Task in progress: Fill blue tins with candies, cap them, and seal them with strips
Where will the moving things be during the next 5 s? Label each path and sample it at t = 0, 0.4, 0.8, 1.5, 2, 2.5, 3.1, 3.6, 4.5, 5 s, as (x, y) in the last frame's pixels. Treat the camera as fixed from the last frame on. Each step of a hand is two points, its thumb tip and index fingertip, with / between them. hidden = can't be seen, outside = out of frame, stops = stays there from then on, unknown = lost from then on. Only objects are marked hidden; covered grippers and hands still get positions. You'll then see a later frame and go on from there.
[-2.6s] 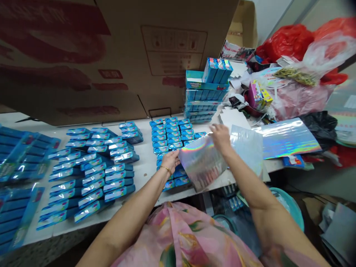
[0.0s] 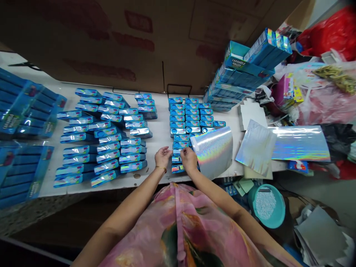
holographic sticker sheet: (213, 151) (213, 151) (215, 153) (215, 156) (216, 150) (216, 150) (216, 150) (219, 155) stops
holographic seal strip: hidden hidden hidden (207, 143) (178, 145) (176, 144) (178, 144) hidden hidden hidden
left hand: (173, 151)/(169, 148) (172, 146)/(175, 143) (194, 139)/(192, 139) (191, 131)/(193, 134) (169, 140)/(171, 141) (172, 144)/(167, 140) (172, 149)/(175, 145) (205, 142)/(205, 140) (209, 136)/(207, 135) (209, 135)/(207, 134)
right hand: (183, 152)/(183, 150) (187, 159)/(183, 151) (199, 138)/(195, 134) (210, 144)/(209, 146) (185, 147)/(187, 148) (183, 144)/(183, 146) (186, 150)/(181, 144) (209, 137)/(205, 134) (212, 137)/(207, 133) (212, 137)/(208, 132)

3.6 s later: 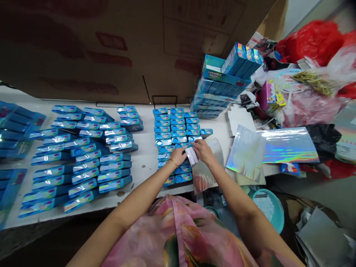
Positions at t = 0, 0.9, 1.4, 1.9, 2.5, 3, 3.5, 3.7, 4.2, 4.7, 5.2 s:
holographic seal strip: hidden hidden hidden (200, 150) (175, 152) (161, 150) (163, 150) (163, 149) hidden hidden hidden
holographic seal strip: hidden hidden hidden hidden hidden hidden hidden hidden hidden (205, 149) (174, 146)
left hand: (190, 152)/(190, 150) (193, 146)/(192, 145) (193, 146)/(191, 144) (190, 143)/(190, 142) (170, 155)/(168, 147) (155, 150)/(152, 146) (158, 150)/(157, 146) (154, 153)/(159, 151) (195, 142)/(194, 141) (192, 140)/(193, 139) (168, 149)/(165, 144)
right hand: (195, 146)/(190, 143) (197, 147)/(193, 142) (197, 146)/(193, 141) (206, 151)/(203, 151) (182, 149)/(184, 151) (168, 147)/(168, 150) (170, 151)/(169, 146) (170, 158)/(166, 150) (201, 140)/(197, 135) (209, 148)/(206, 149) (180, 146)/(180, 148)

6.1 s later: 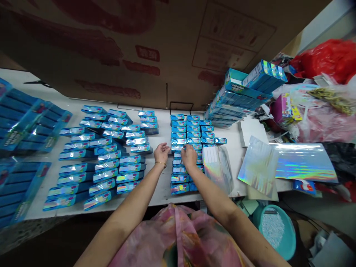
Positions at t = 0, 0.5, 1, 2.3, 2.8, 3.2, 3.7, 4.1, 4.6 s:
left hand: (170, 147)/(167, 144) (185, 147)/(186, 142) (211, 148)/(211, 148) (170, 141)/(167, 136) (170, 143)/(171, 139) (185, 141)/(187, 138) (212, 148)/(212, 149) stops
right hand: (184, 148)/(184, 146) (205, 153)/(200, 147) (218, 150)/(215, 146) (182, 140)/(181, 142) (183, 143)/(180, 139) (205, 147)/(200, 142) (222, 148)/(217, 144) (228, 152)/(224, 147) (225, 154)/(222, 153)

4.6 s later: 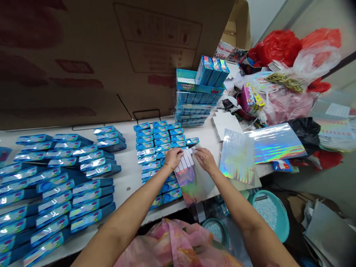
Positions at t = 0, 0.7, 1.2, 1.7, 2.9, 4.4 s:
holographic sticker sheet: (193, 177) (197, 171) (197, 171) (197, 171) (195, 176) (180, 178)
holographic seal strip: (193, 154) (165, 151) (139, 147) (140, 147) hidden hidden
left hand: (183, 153)/(184, 153) (163, 159)/(161, 151) (132, 149)/(129, 144) (132, 150)/(131, 147) (188, 154)/(190, 152) (172, 152)/(173, 154)
right hand: (195, 155)/(193, 154) (173, 151)/(175, 152) (146, 144)/(146, 147) (145, 143)/(145, 146) (200, 149)/(194, 145) (179, 148)/(178, 149)

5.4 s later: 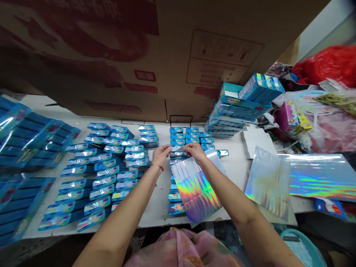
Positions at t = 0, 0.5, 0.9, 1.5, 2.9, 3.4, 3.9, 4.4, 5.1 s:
holographic seal strip: (177, 148) (174, 141) (174, 142) hidden hidden hidden hidden hidden hidden
left hand: (173, 147)/(171, 146) (168, 140)/(166, 137) (167, 143)/(168, 140) (198, 157)/(195, 156) (169, 136)/(166, 132) (169, 136)/(168, 132) (173, 139)/(176, 136) (198, 156)/(197, 156) (184, 143)/(182, 140)
right hand: (183, 147)/(184, 149) (178, 139)/(178, 142) (180, 144)/(176, 141) (201, 156)/(196, 153) (179, 134)/(179, 136) (181, 136)/(181, 135) (194, 139)/(189, 134) (204, 158)/(200, 154) (194, 138)/(193, 140)

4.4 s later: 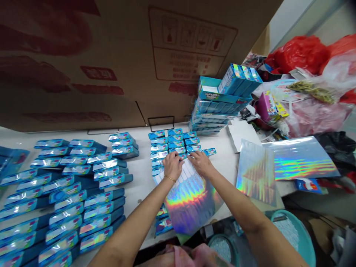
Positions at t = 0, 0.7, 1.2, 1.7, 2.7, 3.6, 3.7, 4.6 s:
holographic sticker sheet: (188, 194) (188, 196) (188, 196) (188, 196) (196, 195) (208, 168) stops
row of blue candy tins: (159, 169) (159, 169) (159, 169) (159, 169) (159, 169) (158, 177) (153, 180) (146, 183)
holographic seal strip: hidden (171, 148) (152, 135) (154, 135) hidden hidden hidden hidden
left hand: (184, 162)/(183, 161) (165, 150)/(164, 147) (147, 136)/(143, 133) unknown
right hand: (191, 162)/(186, 158) (176, 143)/(176, 144) (158, 132)/(157, 133) (162, 134)/(159, 130) (198, 158)/(199, 158) (133, 152)/(142, 139) (125, 153)/(134, 140) (128, 192)/(134, 172)

